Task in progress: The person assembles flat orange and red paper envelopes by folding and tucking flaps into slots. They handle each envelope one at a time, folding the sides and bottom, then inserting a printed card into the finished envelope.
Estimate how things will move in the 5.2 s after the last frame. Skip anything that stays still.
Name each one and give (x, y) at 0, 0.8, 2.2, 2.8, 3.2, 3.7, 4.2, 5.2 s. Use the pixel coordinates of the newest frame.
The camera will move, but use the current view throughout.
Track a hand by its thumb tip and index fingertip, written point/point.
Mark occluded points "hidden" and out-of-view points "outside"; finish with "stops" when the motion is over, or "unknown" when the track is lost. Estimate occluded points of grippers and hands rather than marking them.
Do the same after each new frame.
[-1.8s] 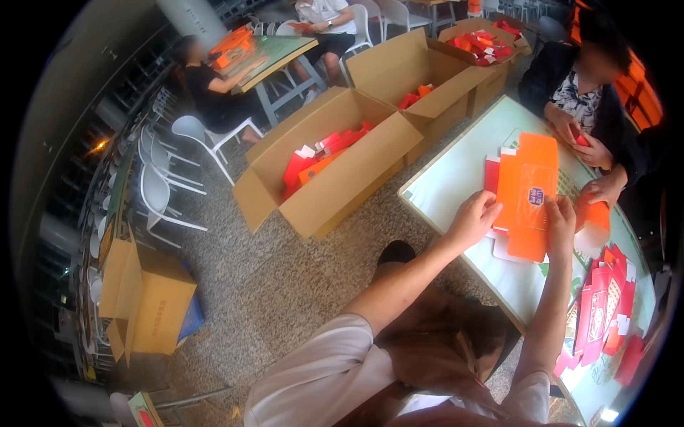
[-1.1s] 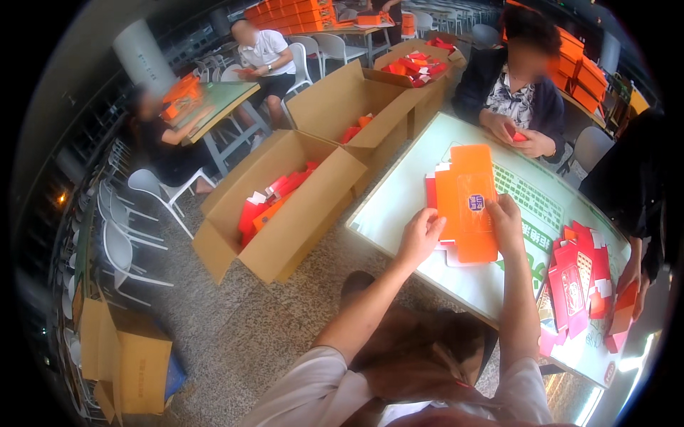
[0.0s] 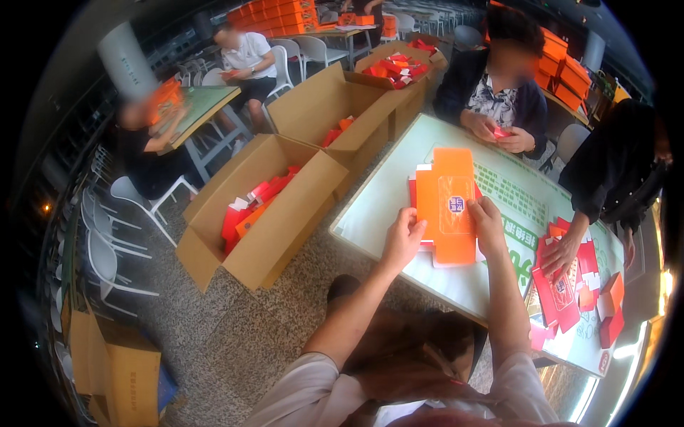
orange paper carton: (449, 206) (448, 208) (437, 213) (442, 216) (435, 215) (440, 211) (434, 202) (441, 206)
right hand: (472, 202)/(470, 207) (469, 204)/(466, 207) (458, 207)/(459, 213) (457, 209)/(459, 216) (455, 209)/(456, 215) (456, 203)/(455, 208) (459, 199)/(457, 205) (438, 229)/(446, 198)

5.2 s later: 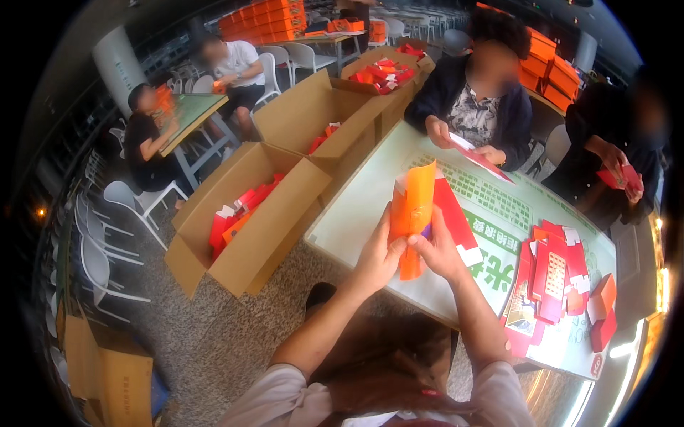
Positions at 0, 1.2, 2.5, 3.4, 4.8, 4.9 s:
orange paper carton: (414, 213) (397, 212) (388, 224) (395, 232) (360, 224) (357, 224)
left hand: (409, 237)/(393, 202) (395, 242)/(373, 208) (376, 241)/(377, 224) (377, 254)/(380, 242) (364, 260)/(332, 208) (361, 259)/(329, 204)
right hand: (409, 237)/(420, 205) (400, 245)/(403, 215) (403, 240)/(396, 230) (412, 227)/(405, 220) (371, 250)/(373, 210) (363, 251)/(366, 205)

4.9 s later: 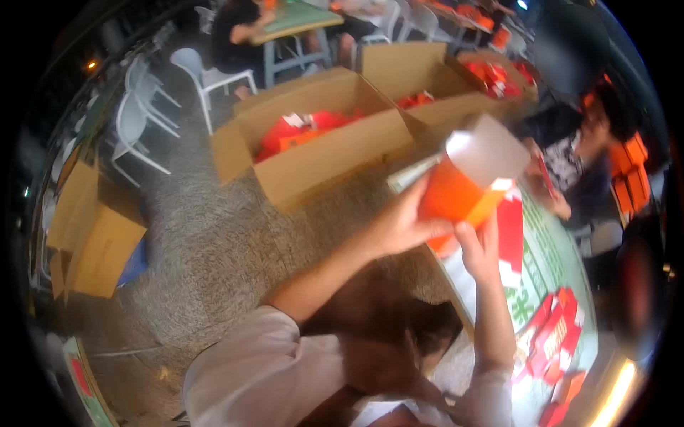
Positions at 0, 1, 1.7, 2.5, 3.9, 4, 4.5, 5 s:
orange paper carton: (463, 194) (462, 199) (450, 226) (414, 264) (406, 296) (409, 291) (414, 289) (414, 288)
left hand: (454, 228)/(445, 163) (449, 203)/(436, 146) (441, 215)/(437, 172) (408, 238)/(406, 228) (417, 271)/(407, 268) (421, 265)/(413, 262) (426, 257)/(413, 255) (423, 254)/(419, 254)
right hand: (457, 222)/(474, 182) (487, 204)/(501, 170) (475, 209)/(482, 182) (440, 237)/(437, 236) (448, 267)/(429, 278) (454, 263)/(433, 274) (456, 265)/(448, 270) (454, 274)/(440, 274)

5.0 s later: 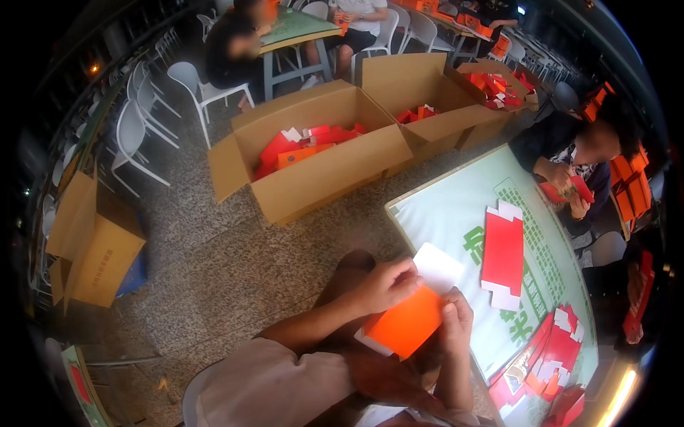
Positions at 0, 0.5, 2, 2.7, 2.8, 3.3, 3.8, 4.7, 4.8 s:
orange paper carton: (410, 315) (413, 317) (457, 269) (457, 287) (452, 292) (439, 314) (426, 321) (461, 283) (460, 280)
left hand: (421, 282)/(417, 281) (424, 282)/(411, 286) (458, 228)/(451, 235) (463, 237)/(468, 226) (461, 236)/(470, 226) (446, 254)/(460, 251) (430, 260)/(429, 259) (446, 297)/(448, 238) (444, 291)/(445, 232)
right hand: (451, 302)/(437, 301) (453, 294)/(439, 288) (508, 239)/(511, 228) (490, 239)/(493, 236) (485, 241)/(488, 239) (475, 253)/(467, 260) (458, 277)/(457, 275) (519, 245)/(512, 230) (523, 245)/(515, 229)

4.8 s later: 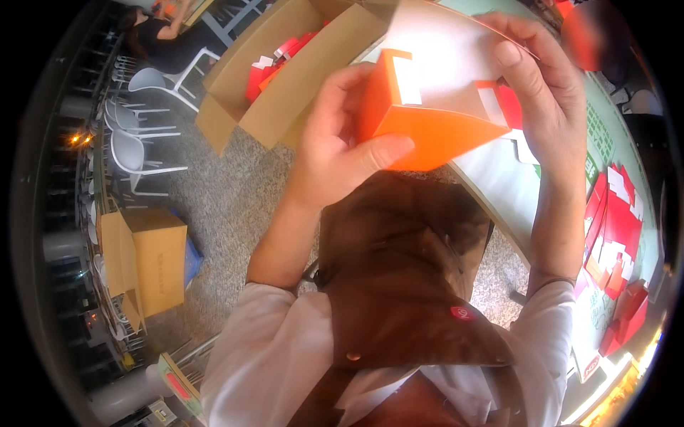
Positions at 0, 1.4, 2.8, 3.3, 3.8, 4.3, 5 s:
orange paper carton: (425, 120) (355, 192) (377, 218) (380, 215) (385, 214) (383, 217) (385, 205)
left hand: (405, 142)/(377, 65) (348, 186)/(354, 140) (365, 219)/(376, 179) (372, 213)/(378, 162) (378, 214)/(382, 160) (378, 216)/(383, 164) (369, 183)/(373, 144)
right hand: (505, 45)/(484, 29) (441, 108)/(435, 113) (436, 164)/(401, 141) (409, 192)/(390, 167) (419, 191)/(401, 167) (418, 193)/(398, 175) (447, 164)/(422, 158)

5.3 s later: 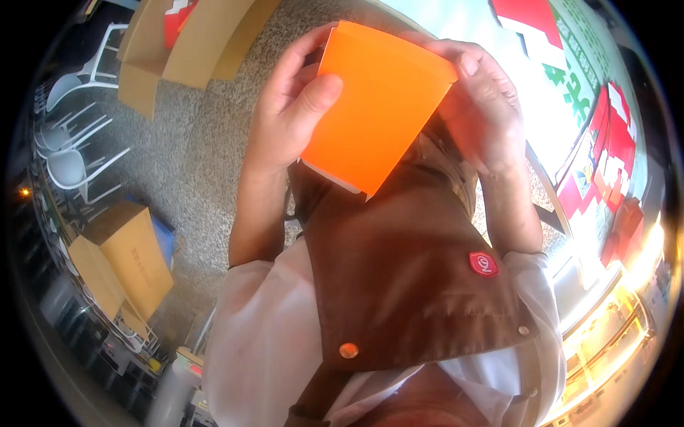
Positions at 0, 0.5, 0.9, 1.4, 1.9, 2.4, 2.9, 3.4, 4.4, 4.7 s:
orange paper carton: (374, 107) (376, 108) (380, 103) (391, 95) (400, 96) (408, 96) (415, 89) (413, 112) (404, 125) (404, 126)
left hand: (340, 77)/(330, 28) (344, 75)/(335, 31) (352, 72)/(343, 29) (362, 64)/(353, 22) (375, 69)/(367, 16) (343, 33)/(377, 8) (362, 51)/(364, 40) (386, 74)/(392, 51) (375, 88)/(379, 60) (381, 106)/(383, 64)
right hand: (472, 59)/(429, 51) (457, 61)/(429, 50) (467, 57)/(437, 46) (469, 45)/(444, 37) (487, 53)/(452, 35) (502, 44)/(458, 22) (437, 77)/(442, 35) (433, 109)/(431, 55) (428, 109)/(419, 61) (431, 103)/(417, 61)

